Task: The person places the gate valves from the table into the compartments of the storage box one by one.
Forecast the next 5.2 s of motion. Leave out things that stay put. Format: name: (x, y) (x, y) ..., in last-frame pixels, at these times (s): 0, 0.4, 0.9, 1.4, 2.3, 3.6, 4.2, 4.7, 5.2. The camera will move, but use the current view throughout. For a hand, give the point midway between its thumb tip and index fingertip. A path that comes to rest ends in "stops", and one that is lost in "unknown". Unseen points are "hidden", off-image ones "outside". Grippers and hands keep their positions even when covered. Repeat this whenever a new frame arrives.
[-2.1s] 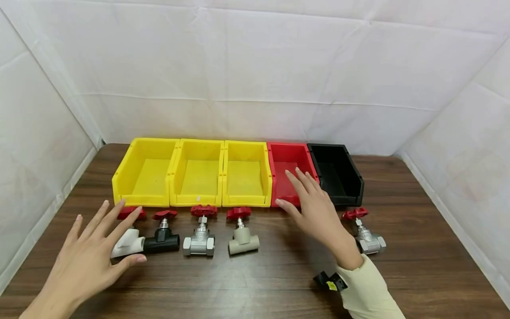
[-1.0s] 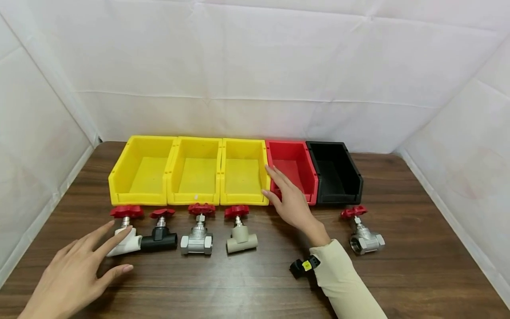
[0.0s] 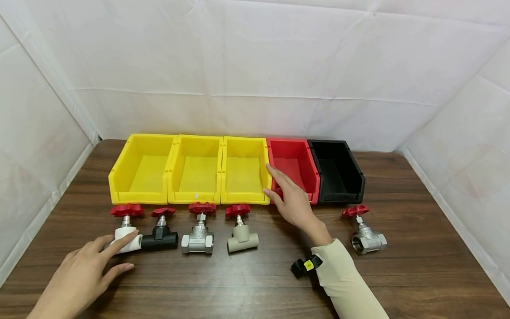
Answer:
white plastic gate valve with red handwheel: (126, 230) (126, 230) (126, 230) (126, 230) (126, 230) (126, 222) (124, 205) (140, 186) (146, 177)
left hand: (141, 247) (141, 247) (141, 247) (143, 245) (144, 241) (143, 230) (136, 218) (152, 197) (158, 187)

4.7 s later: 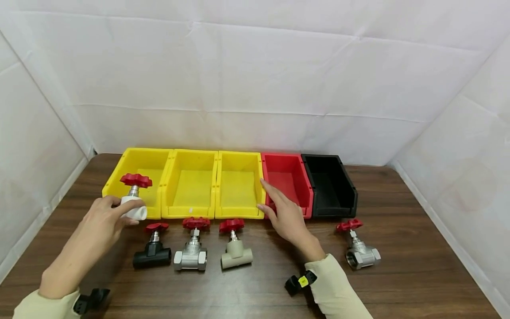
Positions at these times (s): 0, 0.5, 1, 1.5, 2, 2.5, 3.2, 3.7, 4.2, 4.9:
white plastic gate valve with red handwheel: (133, 199) (140, 190) (144, 185) (146, 185) stops
left hand: (145, 210) (151, 200) (156, 194) (153, 192) (158, 193) (162, 195) (161, 195) (154, 193) (153, 211) (163, 234)

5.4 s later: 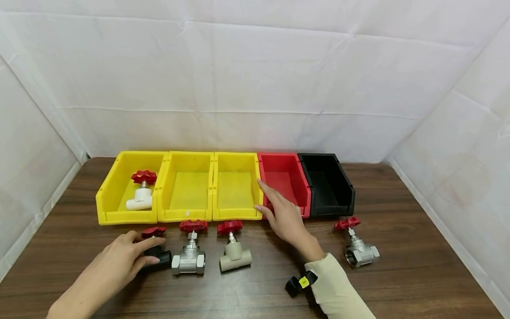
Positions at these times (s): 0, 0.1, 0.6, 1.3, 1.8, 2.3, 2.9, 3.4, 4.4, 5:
black plastic gate valve with red handwheel: (155, 250) (155, 250) (154, 248) (154, 248) (154, 248) (154, 247) (154, 246) (154, 242) (157, 239) (161, 237)
left hand: (168, 248) (169, 250) (173, 258) (173, 259) (172, 257) (170, 258) (170, 257) (170, 253) (175, 248) (177, 245)

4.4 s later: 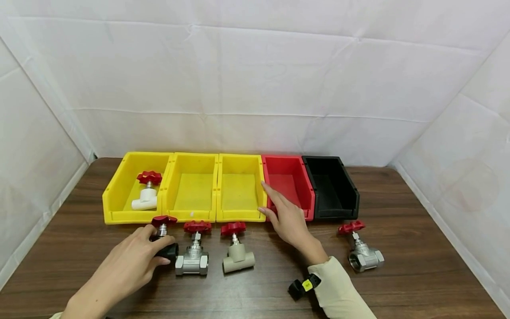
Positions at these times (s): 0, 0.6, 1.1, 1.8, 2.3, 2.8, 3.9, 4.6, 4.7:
black plastic gate valve with red handwheel: (162, 239) (165, 237) (169, 233) (179, 217) (189, 206) (194, 192) stops
left hand: (178, 248) (181, 245) (184, 242) (196, 226) (202, 212) (207, 200) stops

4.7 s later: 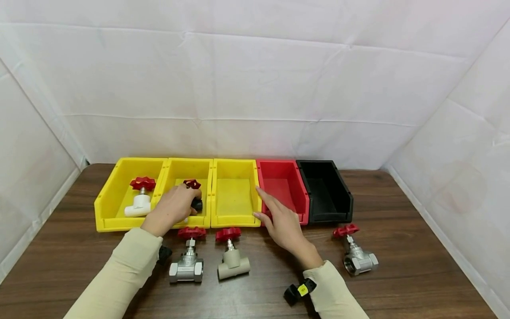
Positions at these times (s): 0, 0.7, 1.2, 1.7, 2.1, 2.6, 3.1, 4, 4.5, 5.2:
left hand: (203, 206) (202, 200) (196, 215) (198, 238) (202, 254) (203, 263) stops

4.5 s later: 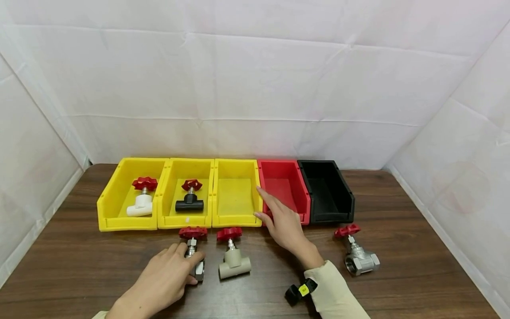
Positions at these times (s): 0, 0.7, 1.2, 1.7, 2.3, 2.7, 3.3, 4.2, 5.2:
silver metal gate valve with red handwheel: (191, 253) (191, 253) (191, 252) (193, 244) (208, 222) (215, 203) (223, 194) (232, 190) (236, 190)
left hand: (206, 262) (205, 264) (205, 261) (209, 252) (221, 230) (229, 214) (236, 204) (243, 199) (247, 200)

